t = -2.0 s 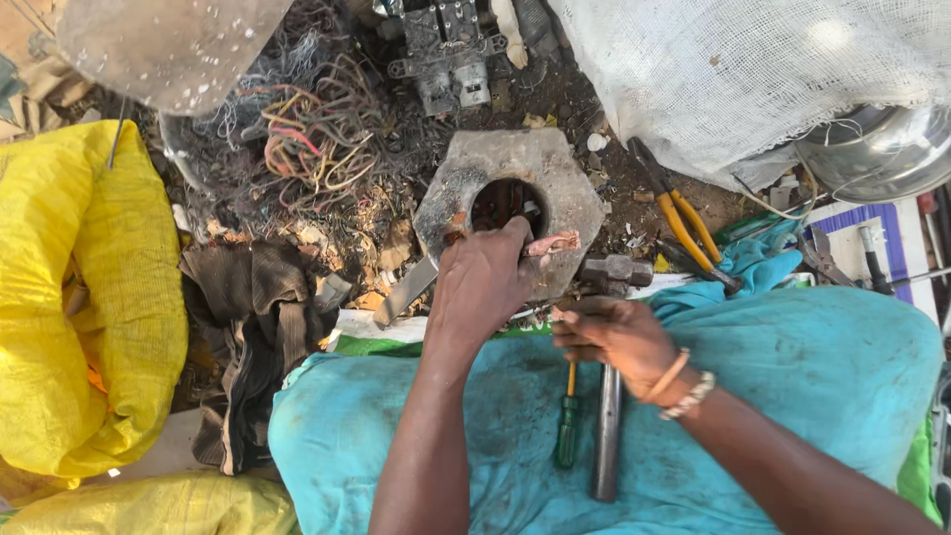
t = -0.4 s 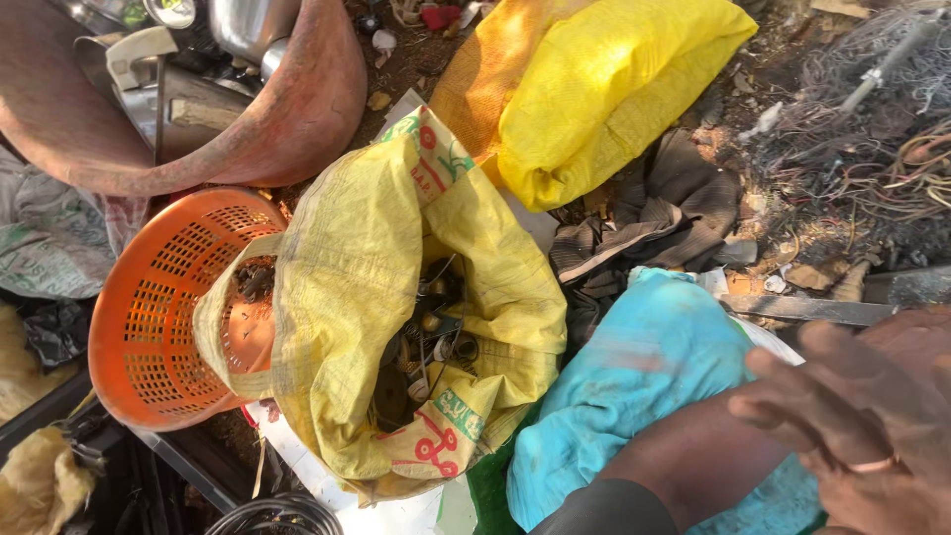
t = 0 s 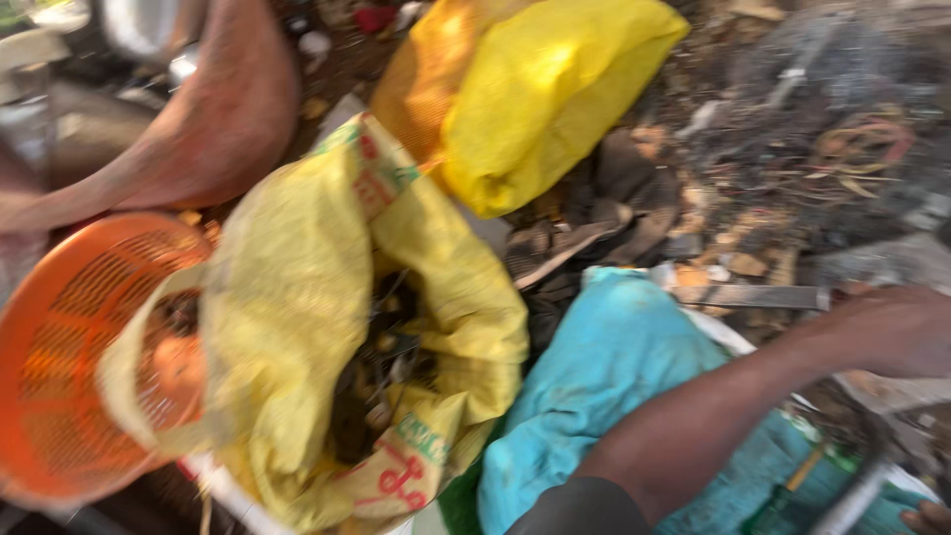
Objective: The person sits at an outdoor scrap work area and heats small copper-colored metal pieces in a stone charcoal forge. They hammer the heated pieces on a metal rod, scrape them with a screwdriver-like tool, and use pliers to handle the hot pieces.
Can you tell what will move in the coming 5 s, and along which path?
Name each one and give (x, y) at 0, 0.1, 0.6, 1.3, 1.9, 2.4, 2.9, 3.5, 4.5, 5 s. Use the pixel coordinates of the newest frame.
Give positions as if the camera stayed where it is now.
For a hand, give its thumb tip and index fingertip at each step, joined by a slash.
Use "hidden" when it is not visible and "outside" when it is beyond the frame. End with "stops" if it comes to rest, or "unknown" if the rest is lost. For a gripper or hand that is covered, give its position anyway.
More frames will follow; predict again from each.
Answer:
green-handled screwdriver with yellow shaft: (799, 476) (799, 476) (799, 476) (792, 484) outside outside outside outside outside (915, 458)
right hand: (904, 490)/(878, 477) outside/(932, 529) outside (746, 508)/(769, 482) outside outside outside outside outside outside/(922, 501)

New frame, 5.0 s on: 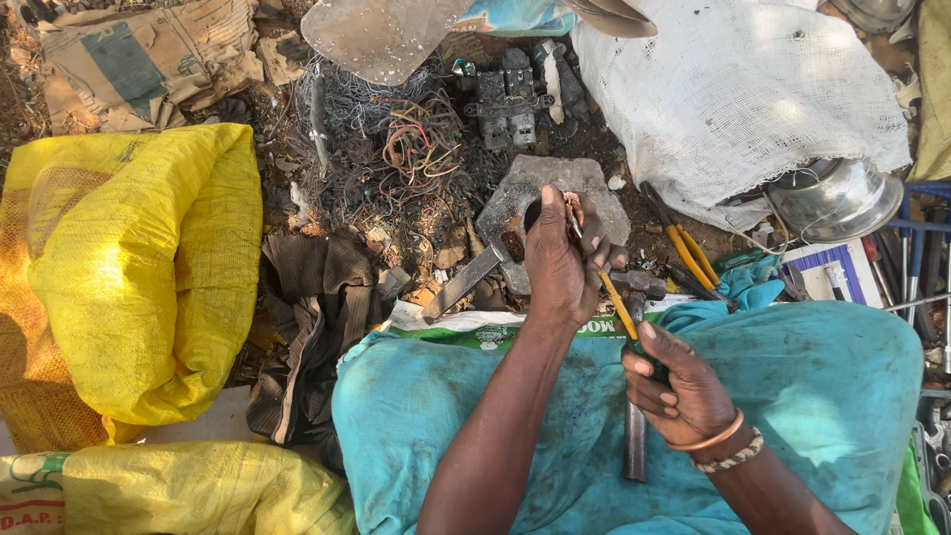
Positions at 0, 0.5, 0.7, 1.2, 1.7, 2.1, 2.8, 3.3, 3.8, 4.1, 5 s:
flattened copper piece: (574, 215) (568, 214) (560, 213) (569, 206) (580, 198) (579, 197) (514, 202) (523, 200) (530, 214) (523, 213) (502, 209)
green-handled screwdriver with yellow shaft: (620, 309) (638, 294) (630, 296) (647, 305) (665, 286) (653, 301) (623, 321) (628, 313) (607, 309) (597, 307) (605, 301)
left hand: (543, 194)/(587, 211) (536, 190)/(588, 209) (531, 191)/(580, 215) (552, 197)/(570, 215) (600, 217)/(577, 164) (595, 224)/(579, 176) (487, 204)/(524, 189) (497, 205)/(526, 185) (500, 218)/(528, 199) (475, 210)/(505, 206) (464, 197)/(501, 202)
right hand: (653, 330)/(638, 338) (667, 317)/(651, 308) (662, 327)/(645, 306) (669, 344)/(675, 306) (694, 322)/(687, 293) (705, 327)/(662, 315) (644, 381)/(653, 332) (645, 366)/(654, 324) (619, 360)/(622, 310) (630, 369)/(615, 308) (648, 372)/(626, 312)

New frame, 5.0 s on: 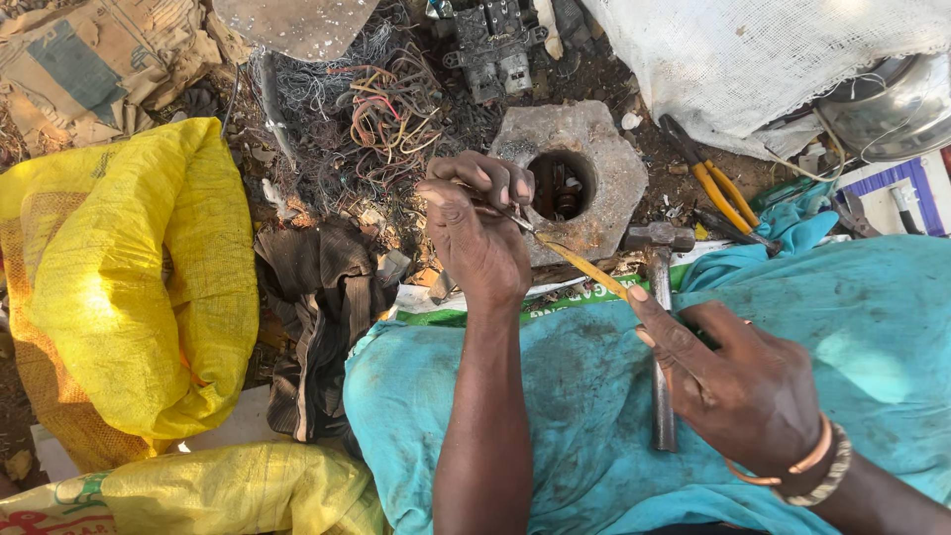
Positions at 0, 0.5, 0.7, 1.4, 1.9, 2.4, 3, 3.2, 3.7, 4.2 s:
flattened copper piece: (478, 201) (465, 214) (469, 210) (482, 197) (492, 187) (688, 211) (586, 184) (581, 186) (591, 187) (599, 166)
green-handled screwdriver with yellow shaft: (614, 285) (590, 289) (564, 287) (606, 232) (656, 271) (782, 110) (723, 287) (719, 291) (693, 290) (707, 275)
left hand: (430, 196)/(479, 189) (401, 209)/(462, 202) (403, 194)/(452, 205) (436, 174)/(476, 214) (412, 182)/(480, 184) (653, 199)/(667, 195) (554, 151)/(607, 146) (546, 151)/(597, 152) (559, 151)/(611, 158) (621, 190)/(620, 135)
right hand: (668, 360)/(637, 300) (621, 346)/(607, 297) (611, 342)/(583, 284) (716, 270)/(619, 227) (686, 319)/(683, 269) (712, 219)/(766, 182) (741, 342)/(760, 294) (740, 347)/(755, 302) (731, 325)/(709, 299) (759, 321)/(740, 290)

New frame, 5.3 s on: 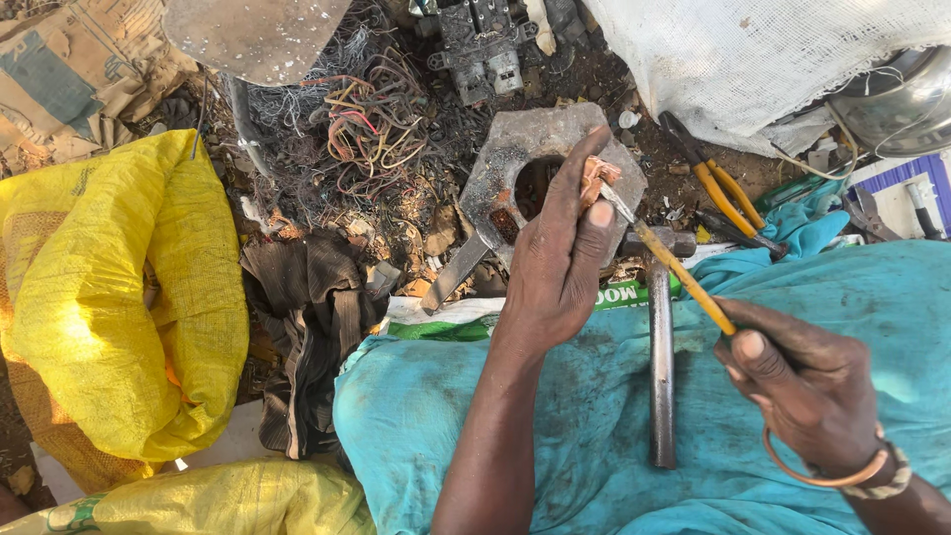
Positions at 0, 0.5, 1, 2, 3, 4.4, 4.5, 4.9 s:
flattened copper piece: (596, 178) (581, 173) (584, 175) (580, 177) (478, 170) (550, 168) (543, 168) (567, 182)
green-handled screwdriver with yellow shaft: (698, 293) (674, 299) (685, 282) (690, 284) (709, 307) (603, 387) stops
yellow-handled pliers: (712, 174) (712, 174) (712, 174) (712, 174) (712, 174) (731, 192) (705, 252) (670, 331)
left hand: (607, 203)/(592, 140) (591, 194)/(573, 135) (596, 195)/(578, 134) (593, 201)/(582, 144) (504, 171)/(472, 136) (536, 164)/(559, 142) (512, 156)/(561, 143) (544, 168)/(579, 145)
right hand: (747, 345)/(723, 305) (734, 341)/(678, 314) (707, 336)/(721, 291) (751, 305)/(714, 324) (720, 357)/(717, 316) (729, 234)/(741, 197) (710, 272)/(691, 258) (716, 343)/(632, 317)

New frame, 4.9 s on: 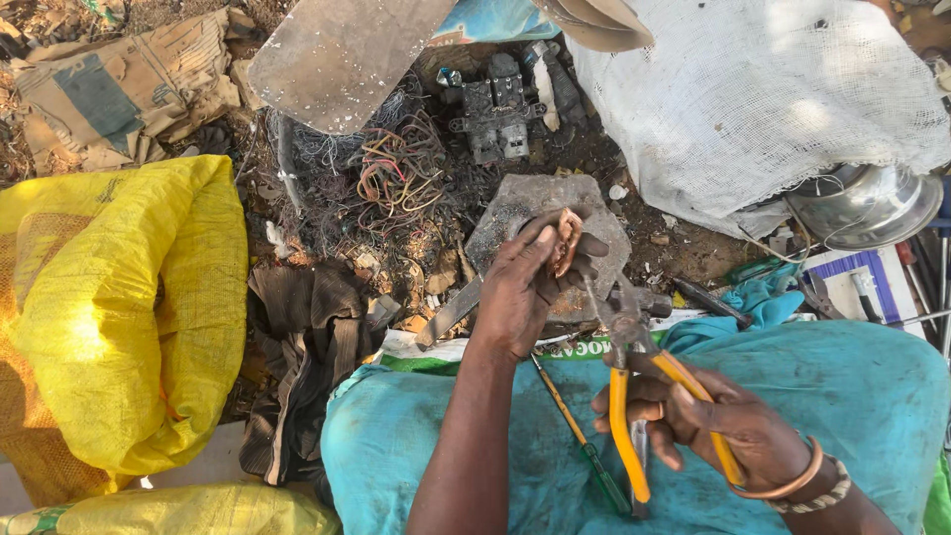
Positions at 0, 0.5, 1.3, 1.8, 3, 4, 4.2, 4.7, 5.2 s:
flattened copper piece: (565, 242) (587, 257) (618, 259) (647, 267) (640, 236) (658, 253) (661, 253) (607, 288) (614, 322)
yellow-handled pliers: (648, 379) (636, 366) (671, 346) (691, 360) (666, 359) (665, 358) (674, 349) (638, 363) (653, 379)
left hand: (546, 228)/(576, 212) (565, 244)/(607, 247) (605, 292)/(607, 243) (622, 294)/(625, 249) (602, 251)/(617, 233) (643, 277)/(636, 240) (648, 275)/(640, 238) (644, 268)/(599, 289) (658, 325)/(633, 337)
right hand: (687, 394)/(613, 367) (675, 374)/(593, 369) (670, 366)/(644, 378) (668, 388)/(636, 373) (665, 398)/(645, 347) (661, 373)/(654, 315) (642, 363)/(648, 311) (613, 383)/(624, 330) (622, 396)/(623, 352)

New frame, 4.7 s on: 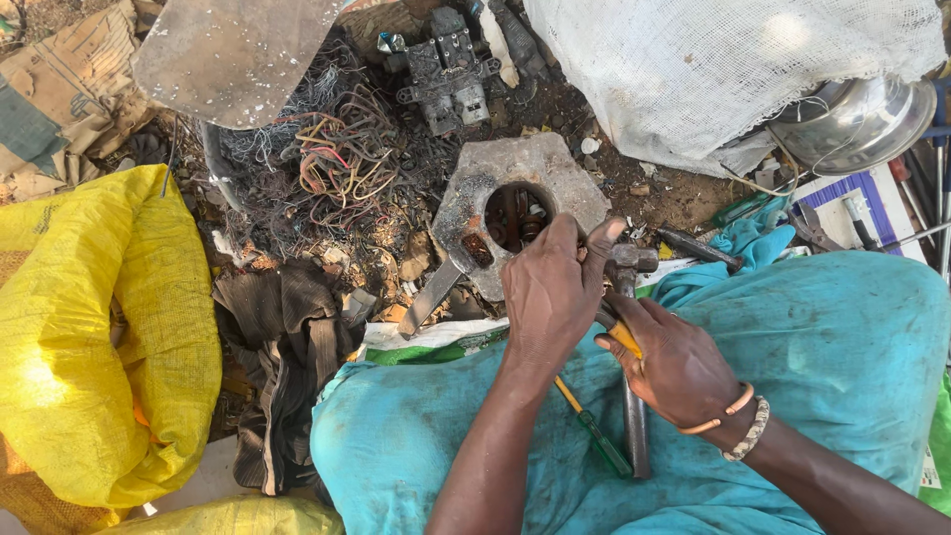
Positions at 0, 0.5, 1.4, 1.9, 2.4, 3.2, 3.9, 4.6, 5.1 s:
flattened copper piece: (582, 253) (593, 289) (627, 231) (612, 249) (571, 218) (551, 223) (541, 248) (839, 133) (726, 183)
yellow-handled pliers: (621, 330) (639, 345) (637, 327) (630, 332) (621, 324) (643, 324) (618, 326) (723, 250) (639, 265)
left hand: (619, 226)/(575, 254) (638, 287)/(615, 302) (623, 247)/(611, 211) (619, 261)/(605, 229) (573, 232)/(573, 206) (549, 229)/(556, 207) (574, 217)/(556, 234) (700, 375)/(651, 232) (628, 320)/(595, 285)
right hand: (602, 348)/(608, 293) (614, 361)/(610, 315) (597, 343)/(617, 316) (601, 342)/(617, 302) (606, 343)/(616, 290) (633, 342)/(630, 280) (608, 344)/(622, 287) (731, 255)/(682, 250) (732, 270)/(761, 224)

